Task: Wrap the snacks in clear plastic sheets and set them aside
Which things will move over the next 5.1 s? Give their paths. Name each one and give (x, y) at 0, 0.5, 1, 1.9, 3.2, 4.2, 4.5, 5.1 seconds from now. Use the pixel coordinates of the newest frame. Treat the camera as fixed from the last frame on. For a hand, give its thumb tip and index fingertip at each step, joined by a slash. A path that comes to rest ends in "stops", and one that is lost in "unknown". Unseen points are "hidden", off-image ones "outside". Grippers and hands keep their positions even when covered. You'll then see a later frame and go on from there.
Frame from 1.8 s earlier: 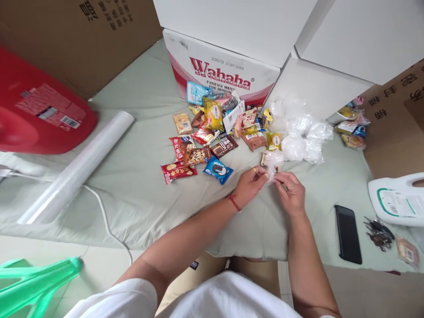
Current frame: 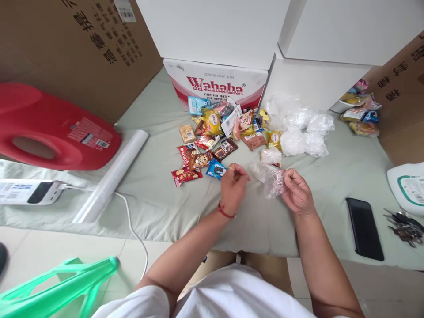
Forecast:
clear plastic sheet: (269, 179) (256, 166) (256, 206) (252, 214) (256, 231) (242, 216) (238, 217) (232, 216)
left hand: (252, 175)/(247, 175) (238, 171)/(230, 176) (241, 192)/(232, 193) (248, 197)/(247, 206) (235, 230)/(229, 222) (227, 197)/(221, 198) (223, 199)/(217, 190) (218, 179)/(221, 190)
right hand: (285, 178)/(286, 184) (280, 180)/(281, 184) (266, 181)/(264, 176) (267, 204)/(253, 201) (266, 201)/(270, 202) (234, 191)/(231, 182) (226, 190)/(229, 190) (229, 192)/(224, 192)

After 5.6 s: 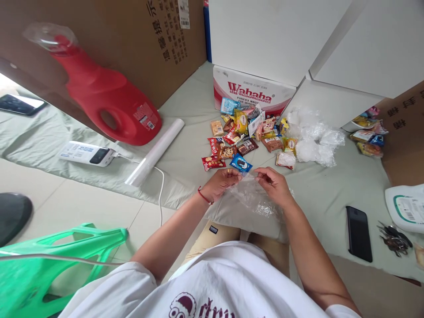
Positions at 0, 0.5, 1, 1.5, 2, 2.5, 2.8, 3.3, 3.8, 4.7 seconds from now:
clear plastic sheet: (252, 198) (252, 198) (255, 198) (261, 197) (259, 211) (278, 219) (271, 218) (272, 220) (269, 210) (265, 202)
left hand: (245, 177)/(239, 178) (237, 162)/(237, 178) (246, 176)/(240, 178) (225, 186)/(219, 191) (226, 199)/(225, 193) (277, 209)/(260, 197) (263, 197)/(252, 202) (275, 195)/(261, 201) (258, 186)/(251, 191) (230, 177)/(227, 179)
right hand: (256, 178)/(252, 174) (258, 179)/(252, 178) (265, 184)/(254, 184) (293, 224)/(283, 224) (271, 193)/(268, 194) (266, 192)/(265, 196) (262, 191)/(260, 192) (265, 189)/(262, 182) (266, 186)/(266, 179) (294, 184)/(295, 187)

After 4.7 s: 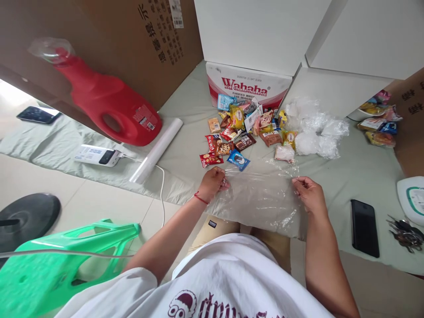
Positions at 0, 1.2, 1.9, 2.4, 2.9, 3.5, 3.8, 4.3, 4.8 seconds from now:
clear plastic sheet: (258, 196) (272, 196) (264, 192) (258, 197) stops
yellow snack packet: (237, 116) (237, 116) (237, 116) (233, 113) (267, 159) (254, 188) (253, 187) (264, 182) (253, 145)
left hand: (228, 173)/(224, 175) (228, 167)/(219, 160) (240, 192)/(243, 179) (244, 197)/(244, 179) (241, 192)/(244, 177) stops
right hand: (292, 178)/(294, 181) (249, 220)/(243, 211) (253, 212)/(244, 210) (230, 121)/(241, 113) (266, 167)/(269, 155) (259, 195)/(253, 179) (257, 186)/(252, 173) (267, 187)/(263, 175) unknown

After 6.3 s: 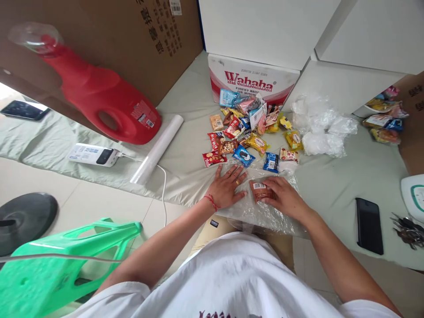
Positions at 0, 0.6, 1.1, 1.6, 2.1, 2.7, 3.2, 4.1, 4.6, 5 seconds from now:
clear plastic sheet: (266, 198) (266, 198) (266, 198) (266, 198) (266, 198) (262, 196) (266, 195) (259, 189) (259, 182) (263, 183)
small dark blue snack packet: (271, 162) (273, 154) (277, 171) (264, 192) (266, 193) (266, 192) (266, 192) (267, 191) (271, 189) (267, 189)
left hand: (247, 192)/(248, 173) (246, 192)/(249, 173) (247, 192)/(248, 174) (246, 192)/(248, 174) (240, 188)/(243, 171) (236, 225)/(241, 226) (238, 206)/(237, 209) (269, 218)/(279, 213) (264, 200)/(269, 193) (262, 202)/(267, 193)
right hand: (264, 194)/(261, 182) (271, 159)/(277, 155) (277, 176)/(269, 161) (268, 198)/(257, 185) (268, 199)/(260, 183) (285, 231)/(282, 221) (295, 207)/(290, 208) (279, 183)/(282, 189) (266, 163)/(264, 156) (265, 166)/(265, 166)

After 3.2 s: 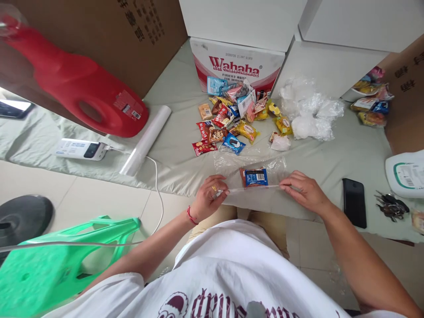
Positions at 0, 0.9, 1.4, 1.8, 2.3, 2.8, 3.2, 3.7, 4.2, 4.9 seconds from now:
clear plastic sheet: (254, 178) (248, 174) (249, 169) (252, 168) (254, 175) (253, 175) (246, 179) (251, 178) (260, 176) (260, 174)
left hand: (227, 190)/(227, 194) (257, 199)/(267, 195) (253, 185)/(258, 178) (251, 187)/(257, 179) (248, 190)/(251, 188) (233, 178)/(226, 149) (206, 190)/(214, 192) (230, 187)/(229, 187) (250, 175)/(257, 174) (254, 185)/(258, 186)
right hand: (282, 188)/(278, 189) (268, 168)/(271, 174) (256, 150)/(254, 144) (254, 151)/(253, 152) (261, 186)/(246, 183) (256, 187)/(243, 187) (258, 185)/(244, 187) (255, 185)/(244, 187) (254, 187)/(245, 188) (271, 166)/(275, 172)

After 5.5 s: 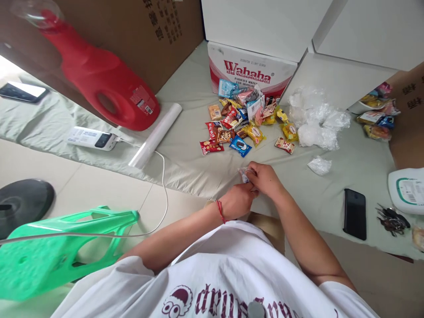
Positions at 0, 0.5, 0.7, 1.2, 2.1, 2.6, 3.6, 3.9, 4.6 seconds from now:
clear plastic sheet: (246, 176) (247, 177) (256, 174) (270, 172) (367, 146) (365, 134) (361, 110) stops
reddish-brown snack packet: (255, 176) (254, 176) (253, 176) (266, 172) (367, 146) (365, 134) (361, 110) stops
small dark blue snack packet: (245, 177) (248, 178) (258, 177) (275, 171) hidden hidden hidden hidden hidden
clear plastic sheet: (320, 165) (320, 165) (320, 165) (320, 165) (320, 165) (320, 165) (311, 167) (280, 173) (269, 182)
left hand: (250, 198)/(257, 201) (243, 185)/(251, 183) (252, 186)/(260, 184) (265, 178)/(263, 171) (222, 178)/(221, 174) (215, 181)/(218, 175) (218, 181)/(220, 179) (253, 173)/(253, 178) (254, 165)/(247, 167)
right hand: (247, 171)/(249, 175) (251, 178)/(248, 177) (254, 186)/(256, 173) (270, 178)/(277, 166) (383, 145)/(378, 147) unknown

